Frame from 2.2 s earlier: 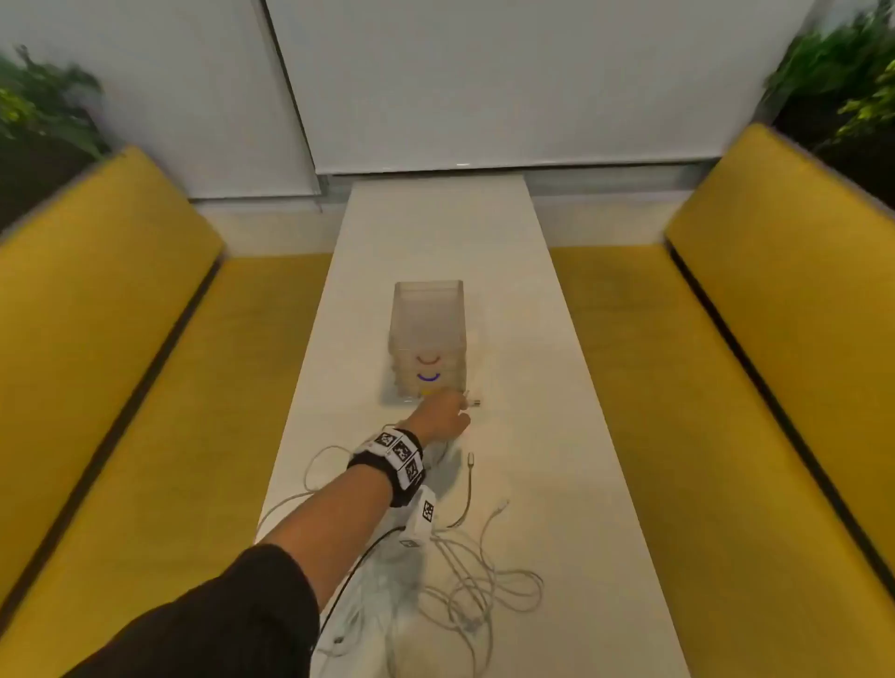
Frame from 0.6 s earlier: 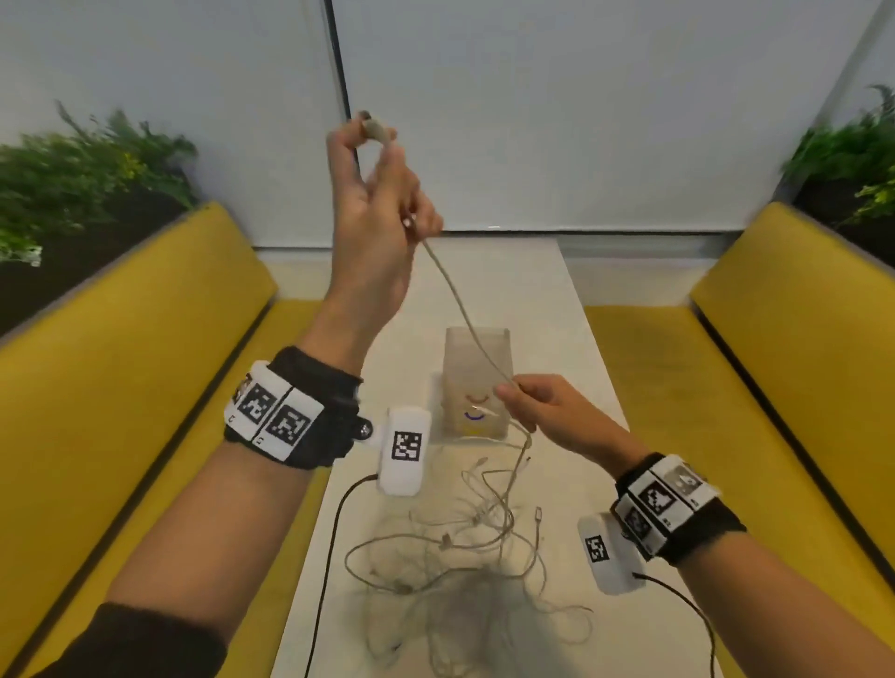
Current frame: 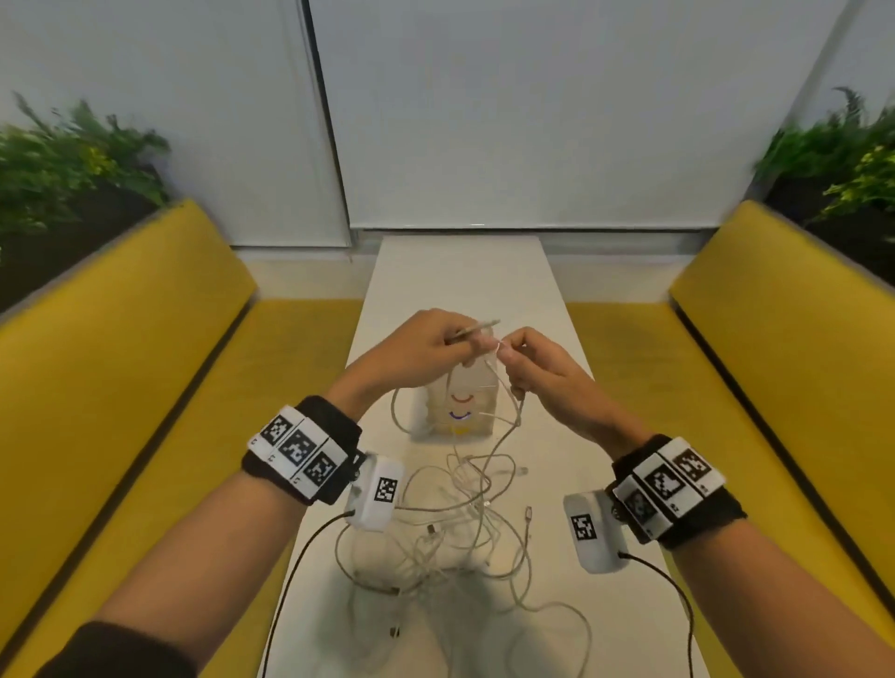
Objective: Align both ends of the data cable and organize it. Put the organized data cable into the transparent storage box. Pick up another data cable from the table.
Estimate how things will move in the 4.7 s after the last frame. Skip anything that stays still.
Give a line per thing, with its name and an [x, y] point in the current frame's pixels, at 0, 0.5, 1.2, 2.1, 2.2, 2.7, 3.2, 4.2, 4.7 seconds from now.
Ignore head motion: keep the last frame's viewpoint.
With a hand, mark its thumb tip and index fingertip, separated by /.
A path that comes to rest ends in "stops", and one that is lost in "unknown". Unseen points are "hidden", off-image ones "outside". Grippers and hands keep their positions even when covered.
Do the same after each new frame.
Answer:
bunch of white data cables: [464, 503] [464, 512] [447, 504] [450, 516] [447, 536] [466, 513] [471, 480] [477, 470] [482, 479]
left hand: [495, 339]/[469, 365] [463, 295]/[453, 255] [377, 202]/[343, 239] [433, 378]/[434, 407] [433, 375]/[443, 398] [490, 353]/[495, 361] [355, 192]/[369, 206] [477, 347]/[476, 329] [365, 204]/[353, 253]
right hand: [502, 350]/[501, 364] [496, 384]/[504, 412] [510, 431]/[533, 459] [531, 468]/[528, 462] [526, 460]/[528, 462] [485, 328]/[476, 331] [475, 367]/[486, 394] [462, 367]/[454, 382] [471, 398]/[488, 431]

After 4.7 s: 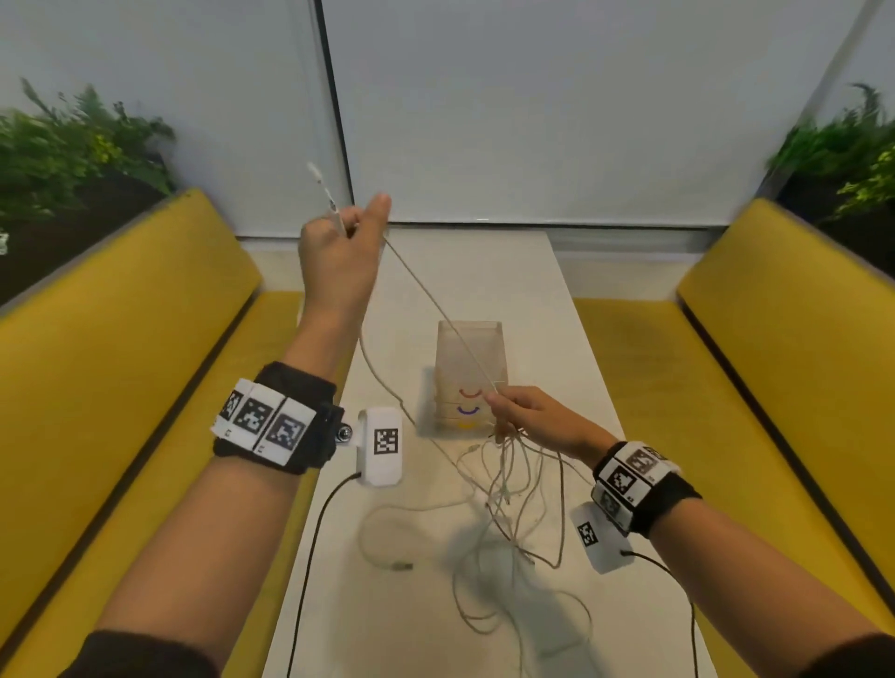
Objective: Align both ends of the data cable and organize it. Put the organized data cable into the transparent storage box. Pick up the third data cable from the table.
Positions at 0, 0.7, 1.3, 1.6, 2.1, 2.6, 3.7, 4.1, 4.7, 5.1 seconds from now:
bunch of white data cables: [496, 475] [485, 479] [487, 506] [480, 501] [477, 503] [483, 488] [482, 490] [484, 486] [490, 500] [494, 505]
left hand: [384, 195]/[370, 244] [434, 233]/[414, 277] [446, 358]/[457, 362] [435, 363]/[415, 370] [431, 372]/[419, 357] [472, 328]/[481, 364] [448, 311]/[461, 337] [378, 252]/[396, 288] [459, 299]/[443, 333] [506, 333]/[484, 326]
right hand: [484, 393]/[500, 427] [485, 390]/[508, 420] [543, 414]/[537, 421] [540, 487]/[554, 495] [514, 470]/[526, 481] [470, 361]/[478, 382] [460, 362]/[452, 381] [473, 389]/[480, 416] [494, 385]/[508, 412] [518, 367]/[515, 398]

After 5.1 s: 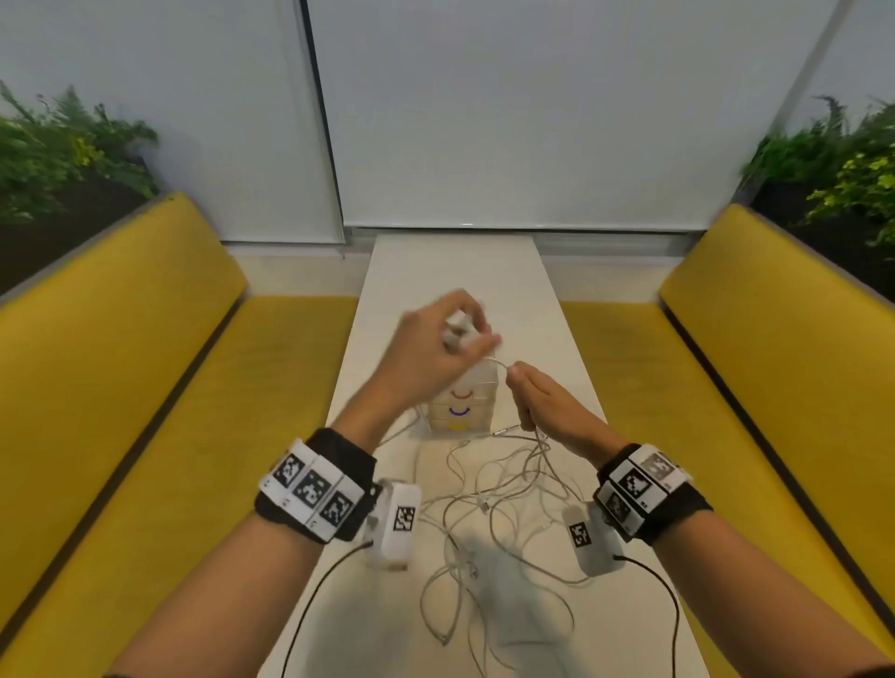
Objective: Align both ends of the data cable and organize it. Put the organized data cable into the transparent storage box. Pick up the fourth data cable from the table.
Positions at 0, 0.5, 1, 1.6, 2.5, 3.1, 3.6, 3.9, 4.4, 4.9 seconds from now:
bunch of white data cables: [489, 500] [482, 499] [463, 508] [454, 490] [461, 491] [449, 498] [455, 512] [441, 502] [446, 496] [434, 485]
left hand: [499, 332]/[478, 326] [425, 295]/[406, 317] [444, 390]/[427, 407] [418, 391]/[415, 392] [444, 350]/[457, 359] [362, 286]/[378, 302] [461, 347]/[432, 378] [372, 260]/[364, 260] [391, 254]/[375, 300] [329, 258]/[312, 251]
right hand: [510, 366]/[507, 397] [502, 393]/[511, 423] [518, 442]/[522, 456] [517, 436]/[501, 419] [464, 373]/[463, 369] [462, 391]/[470, 421] [470, 377]/[471, 398] [504, 393]/[516, 421] [503, 396]/[524, 432] [510, 496]/[533, 522]

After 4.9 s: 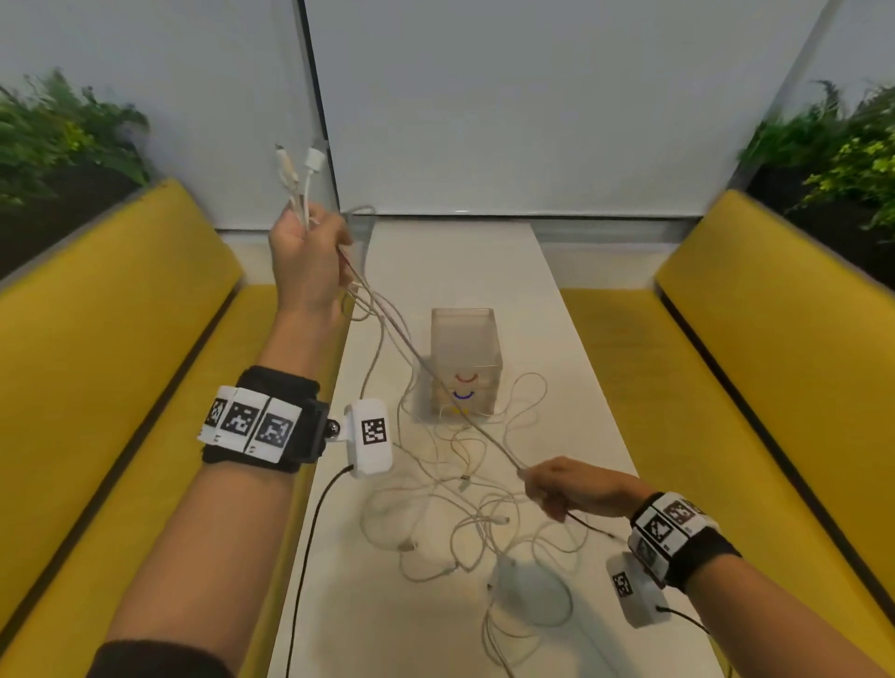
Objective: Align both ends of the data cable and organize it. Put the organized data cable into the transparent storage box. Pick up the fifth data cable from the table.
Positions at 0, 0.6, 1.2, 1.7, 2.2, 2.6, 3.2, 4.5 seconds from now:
bunch of white data cables: [447, 461] [453, 484] [469, 468] [481, 454] [462, 447] [465, 458] [440, 438] [428, 447]
left hand: [341, 237]/[325, 229] [397, 253]/[383, 280] [478, 315]/[469, 309] [513, 326]/[517, 341] [373, 219]/[393, 227] [512, 338]/[472, 367] [302, 173]/[318, 196] [393, 244]/[381, 278]
right hand: [519, 474]/[541, 498] [593, 524]/[582, 518] [547, 400]/[558, 396] [505, 327]/[517, 318] [518, 371]/[541, 402] [513, 352]/[504, 354] [564, 392]/[585, 435] [515, 423]/[500, 426]

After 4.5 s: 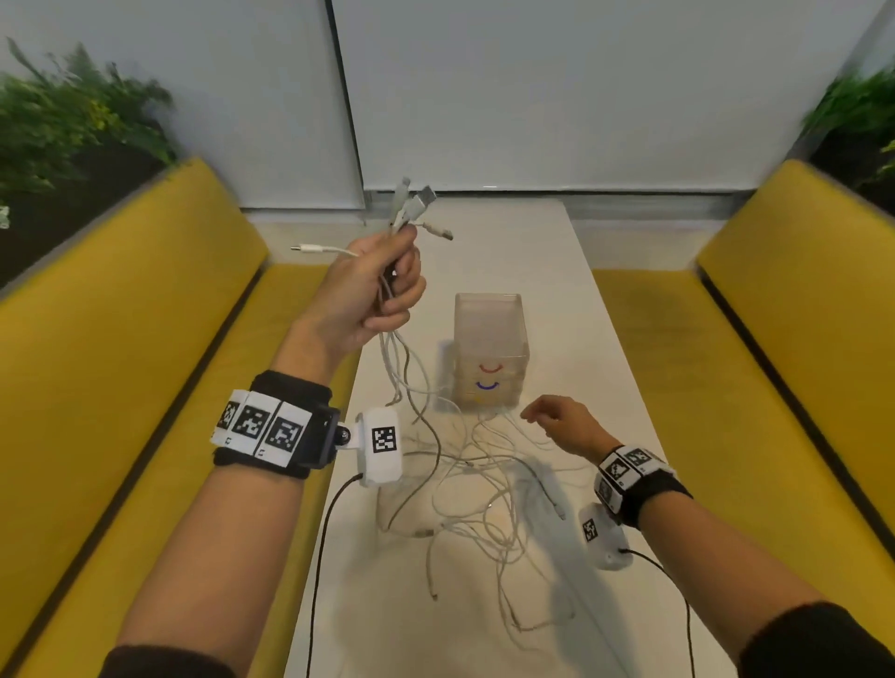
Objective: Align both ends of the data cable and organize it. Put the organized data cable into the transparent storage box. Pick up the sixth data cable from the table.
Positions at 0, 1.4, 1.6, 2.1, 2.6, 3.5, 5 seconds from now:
bunch of white data cables: [447, 454] [427, 453] [434, 452] [424, 447] [421, 446] [475, 450] [437, 422]
left hand: [413, 231]/[398, 269] [361, 224]/[354, 256] [368, 222]/[361, 257] [380, 220]/[376, 253] [395, 248]/[394, 275] [498, 303]/[506, 306] [400, 186]/[398, 194]
right hand: [542, 419]/[526, 421] [535, 478]/[538, 476] [552, 438]/[551, 439] [509, 446]/[529, 464] [461, 572]/[460, 570] [512, 318]/[520, 308] [574, 584]/[582, 547]

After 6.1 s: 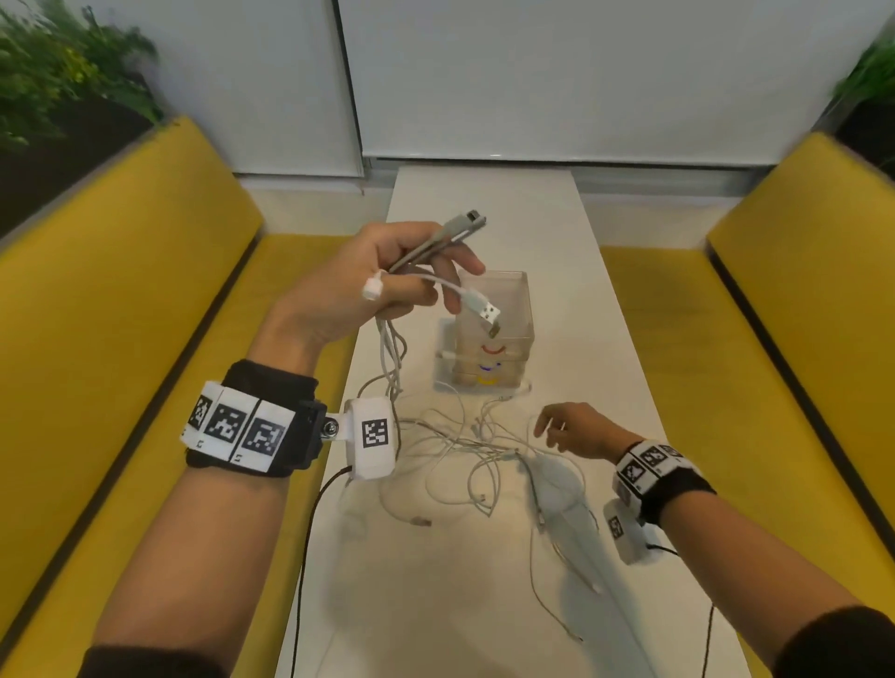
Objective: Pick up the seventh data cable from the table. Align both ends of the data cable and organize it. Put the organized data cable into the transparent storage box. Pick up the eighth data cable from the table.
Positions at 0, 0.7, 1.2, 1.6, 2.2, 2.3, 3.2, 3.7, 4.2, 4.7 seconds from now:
bunch of white data cables: [434, 419] [412, 414] [456, 413] [480, 410] [430, 410] [429, 404] [418, 392] [431, 405] [462, 401] [487, 392]
left hand: [436, 292]/[473, 268] [325, 167]/[375, 193] [449, 213]/[465, 265] [496, 283]/[520, 279] [411, 134]/[411, 200] [419, 102]/[401, 167] [410, 136]/[420, 174] [375, 69]/[364, 146] [504, 170]/[501, 214] [489, 188]/[504, 206]
right hand: [558, 433]/[543, 439] [524, 429]/[529, 428] [560, 278]/[555, 263] [531, 249]/[516, 229] [565, 396]/[570, 388] [562, 409]/[568, 383] [451, 468]/[468, 463] [671, 245]/[674, 241] [603, 226]/[601, 224] [520, 249]/[528, 247]

